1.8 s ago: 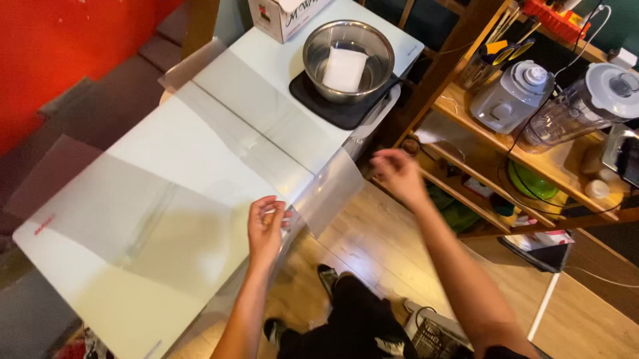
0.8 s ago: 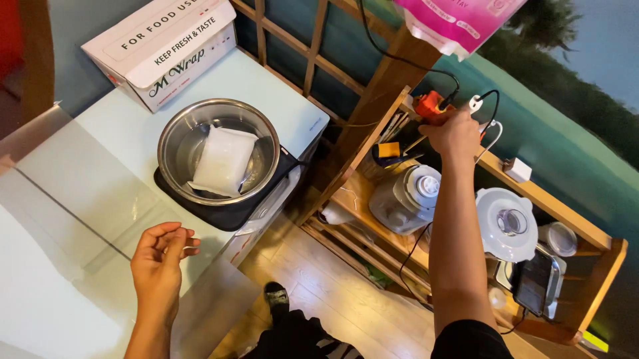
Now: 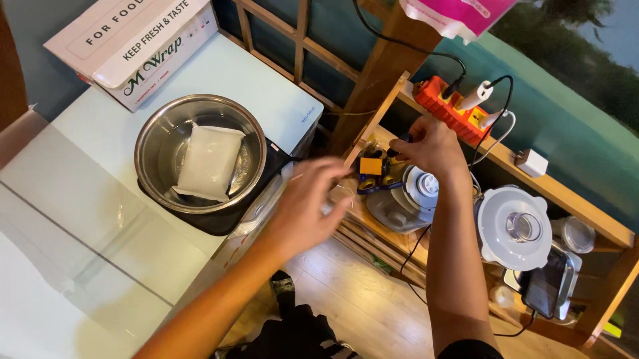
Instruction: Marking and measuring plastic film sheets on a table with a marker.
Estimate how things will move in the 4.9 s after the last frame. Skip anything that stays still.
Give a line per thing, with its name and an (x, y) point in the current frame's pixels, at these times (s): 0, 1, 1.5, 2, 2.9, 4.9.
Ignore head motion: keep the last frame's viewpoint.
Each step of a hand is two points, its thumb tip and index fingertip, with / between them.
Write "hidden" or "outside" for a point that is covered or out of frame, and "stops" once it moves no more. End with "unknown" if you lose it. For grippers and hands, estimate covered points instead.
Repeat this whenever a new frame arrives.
black marker pen: hidden hidden (399, 100) outside outside outside
left hand: (350, 198)/(344, 169) (385, 143)/(374, 144) (395, 94)/(377, 62) outside outside unknown
right hand: (395, 145)/(416, 141) (401, 142)/(415, 137) (418, 133)/(457, 113) outside outside outside

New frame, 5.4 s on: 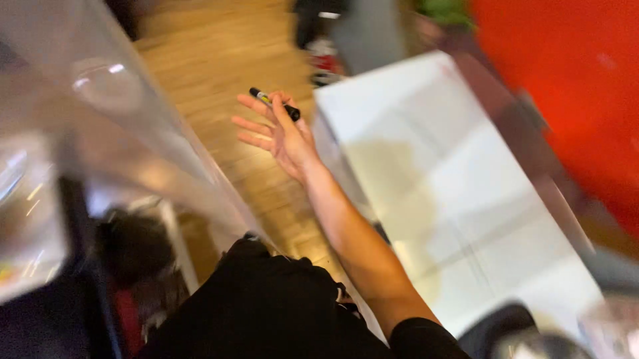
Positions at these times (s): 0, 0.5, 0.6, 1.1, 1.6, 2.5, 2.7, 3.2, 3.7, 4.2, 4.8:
black marker pen: (275, 104) (503, 120) (526, 128) (510, 145) (525, 118) (556, 205) (543, 204) (559, 187) (502, 206) (563, 228) outside
wide clear plastic sheet: (102, 136) (395, 28) (439, 12) outside outside (465, 90) (465, 90) (465, 90) (465, 90) (465, 90) (476, 89)
long translucent plastic strip: (419, 150) (419, 150) (419, 150) (532, 103) (533, 106) (505, 133) (500, 135) (529, 139) (514, 138) stops
right hand: (278, 102)/(266, 100) (504, 111)/(494, 110) (515, 125)/(515, 125) (485, 142)/(499, 144) (507, 124)/(517, 116) (518, 187)/(549, 195) (520, 190)/(543, 199) (553, 176)/(543, 182) (538, 211)/(509, 210) (539, 218)/(550, 226) outside

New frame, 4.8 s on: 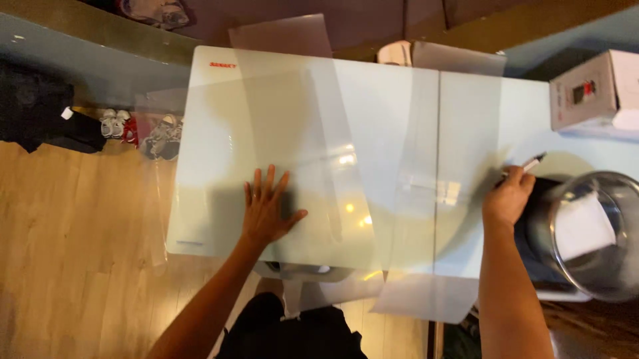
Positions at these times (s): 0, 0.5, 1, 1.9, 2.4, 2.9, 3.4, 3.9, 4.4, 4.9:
black marker pen: (522, 169) (350, 132) (334, 161) (354, 130) (352, 135) (355, 135) (354, 137) (355, 138) (345, 141) (346, 141)
wide clear plastic sheet: (240, 168) (237, 167) (225, 173) (229, 151) (234, 155) (240, 152) (239, 140) stops
long translucent plastic strip: (305, 165) (305, 153) (305, 167) (302, 167) (301, 163) (307, 186) (309, 194) stops
left hand: (307, 212)/(286, 172) (302, 214)/(283, 177) (293, 227)/(273, 188) (293, 210)/(284, 166) (306, 164)/(298, 123) (321, 114)/(308, 82) (336, 109)/(323, 68) (334, 107)/(319, 67) (339, 106)/(332, 72) (344, 107)/(331, 72)
right hand: (505, 180)/(507, 169) (333, 152)/(352, 133) (306, 187)/(329, 162) (325, 143)/(352, 132) (321, 154)/(349, 139) (321, 155)/(350, 138) (319, 158)/(348, 140) (320, 158)/(347, 141) (319, 167)/(338, 145) (319, 169)/(338, 145)

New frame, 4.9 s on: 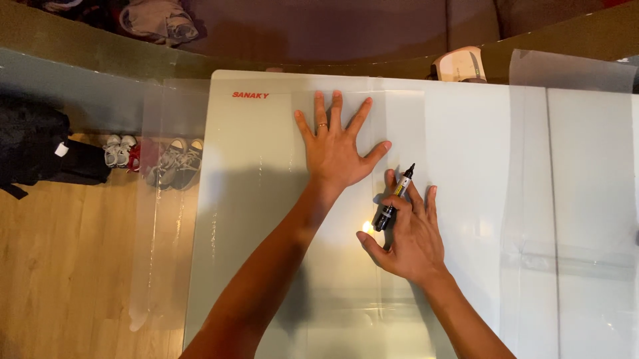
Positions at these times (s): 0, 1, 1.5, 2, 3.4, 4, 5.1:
black marker pen: (395, 196) (394, 194) (394, 188) (394, 189) (402, 186) stops
wide clear plastic sheet: (258, 209) (261, 212) (266, 209) (264, 192) stops
left hand: (387, 145)/(367, 98) (387, 145)/(367, 96) (370, 181)/(370, 90) stops
right hand: (359, 235)/(384, 202) (360, 233)/(383, 199) (358, 226)/(384, 193) (363, 222)/(385, 193) (382, 211)/(399, 189) (383, 213)/(398, 188) (381, 205)/(397, 188)

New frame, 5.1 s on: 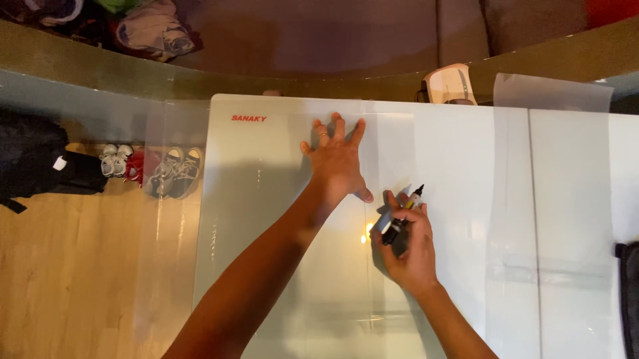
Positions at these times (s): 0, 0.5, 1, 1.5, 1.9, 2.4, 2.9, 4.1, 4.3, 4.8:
black marker pen: (402, 214) (404, 129) (399, 128) (395, 134) (399, 192) (396, 289) (401, 335) (416, 227) (403, 189) (392, 160)
wide clear plastic sheet: (260, 231) (260, 231) (260, 231) (260, 231) (260, 231) (260, 231) (260, 231) (267, 238) (258, 261) (249, 320)
long translucent plastic strip: (361, 317) (361, 317) (361, 317) (361, 317) (361, 317) (361, 317) (361, 317) (359, 262) (351, 223) (345, 186)
left hand: (365, 205)/(360, 120) (364, 202)/(359, 116) (364, 202)/(359, 115) (363, 202)/(359, 115) (362, 199)/(361, 113) (359, 193)/(357, 108) (360, 188)/(360, 106) (358, 180)/(353, 110) (345, 233)/(351, 153) (351, 286)/(348, 205)
right hand: (380, 232)/(396, 217) (412, 123)/(402, 120) (400, 119)/(393, 118) (397, 129)/(391, 127) (401, 182)/(394, 183) (395, 283)/(391, 279) (400, 327)/(396, 322) (411, 241)/(410, 233) (402, 202)/(398, 191) (397, 185)/(387, 162)

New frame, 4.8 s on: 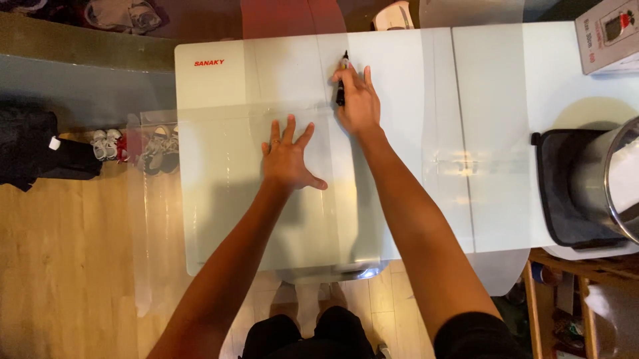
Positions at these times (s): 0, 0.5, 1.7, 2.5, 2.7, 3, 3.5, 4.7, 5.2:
black marker pen: (342, 79) (348, 111) stops
left hand: (321, 192)/(311, 124) (324, 190)/(309, 122) (324, 163)/(291, 120) (327, 173)/(309, 116) (324, 183)/(307, 116) (324, 184)/(308, 117) (323, 186)/(308, 119) (318, 194)/(309, 119) (317, 194)/(310, 119)
right hand: (351, 102)/(338, 79) (343, 120)/(344, 110) (320, 125)/(341, 112) stops

